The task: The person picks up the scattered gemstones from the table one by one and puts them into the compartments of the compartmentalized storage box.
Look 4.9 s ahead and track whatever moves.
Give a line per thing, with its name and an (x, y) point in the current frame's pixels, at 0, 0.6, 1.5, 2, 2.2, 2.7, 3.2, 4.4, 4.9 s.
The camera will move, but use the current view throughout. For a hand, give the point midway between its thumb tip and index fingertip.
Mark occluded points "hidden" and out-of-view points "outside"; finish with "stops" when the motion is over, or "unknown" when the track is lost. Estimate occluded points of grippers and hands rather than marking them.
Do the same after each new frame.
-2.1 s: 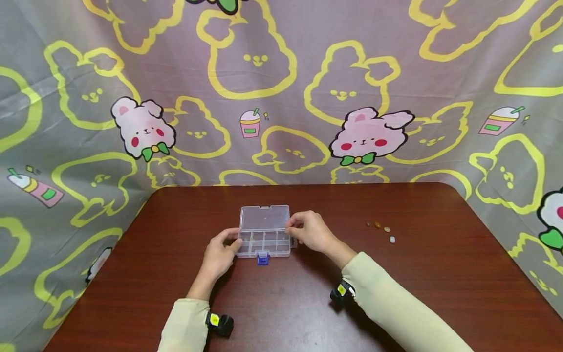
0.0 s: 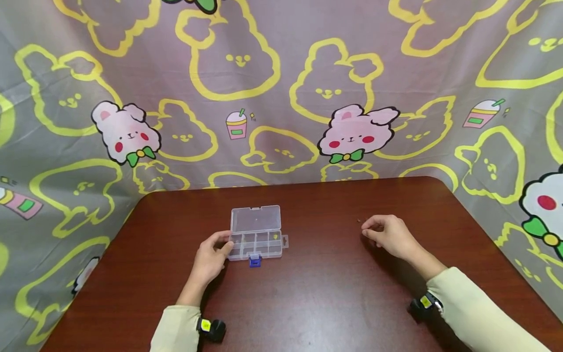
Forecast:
white gemstone: (382, 235) (382, 235) (383, 233) (377, 234) (371, 235) (352, 234) (331, 235) (284, 237) (268, 237)
right hand: (363, 232) (380, 234) (381, 235) (375, 235) (369, 235) (352, 236) (330, 236) (282, 238) (265, 239)

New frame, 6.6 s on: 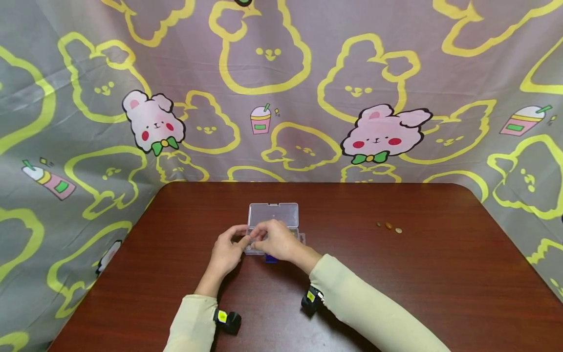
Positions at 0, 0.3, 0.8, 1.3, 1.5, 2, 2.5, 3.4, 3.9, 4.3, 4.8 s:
right hand: (251, 244) (257, 242) (277, 237) (305, 235) (316, 234) (349, 236) (378, 240) (402, 231) (397, 229) stops

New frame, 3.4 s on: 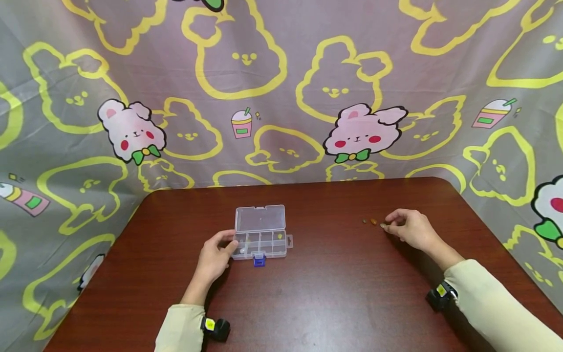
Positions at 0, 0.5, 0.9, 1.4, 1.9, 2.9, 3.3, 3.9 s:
pale yellow gemstone: (383, 226) (382, 226) (382, 226) (382, 225) (384, 226) (368, 228) (355, 229) (334, 231)
right hand: (386, 226) (382, 225) (381, 225) (382, 226) (385, 226) (370, 228) (356, 229) (335, 232)

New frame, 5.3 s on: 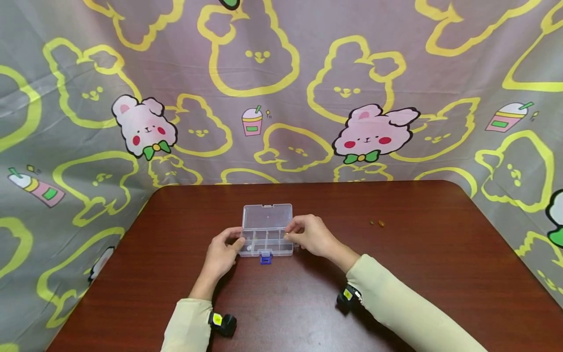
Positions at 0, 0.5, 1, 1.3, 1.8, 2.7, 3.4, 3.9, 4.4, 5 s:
pale yellow gemstone: (287, 236) (272, 239) (261, 241) (259, 245) (256, 251) stops
right hand: (285, 237) (270, 239) (260, 242) (260, 242) (272, 239) (321, 235) (370, 232) (386, 226) stops

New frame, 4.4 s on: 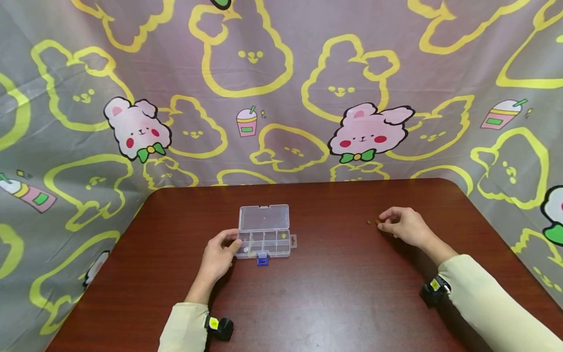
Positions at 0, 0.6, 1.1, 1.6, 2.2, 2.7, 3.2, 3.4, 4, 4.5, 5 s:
orange gemstone: (378, 222) (378, 222) (378, 223) (378, 222) (374, 223) (363, 226) (350, 229) (341, 230) (315, 233) (300, 234) (285, 236)
right hand: (380, 223) (378, 224) (379, 225) (379, 224) (375, 224) (363, 228) (350, 231) (341, 232) (316, 234) (299, 235) (285, 238)

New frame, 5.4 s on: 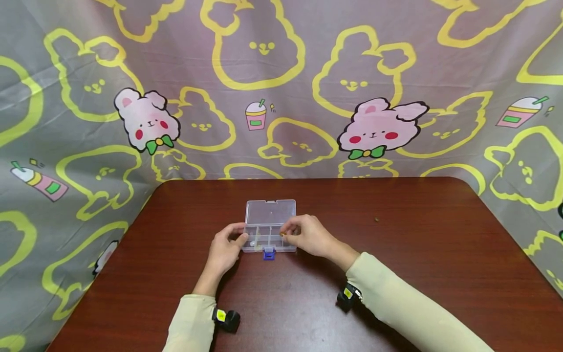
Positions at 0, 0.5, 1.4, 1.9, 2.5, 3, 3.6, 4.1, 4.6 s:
right hand: (281, 237) (274, 239) (302, 230) (332, 230) (366, 224) (379, 220) stops

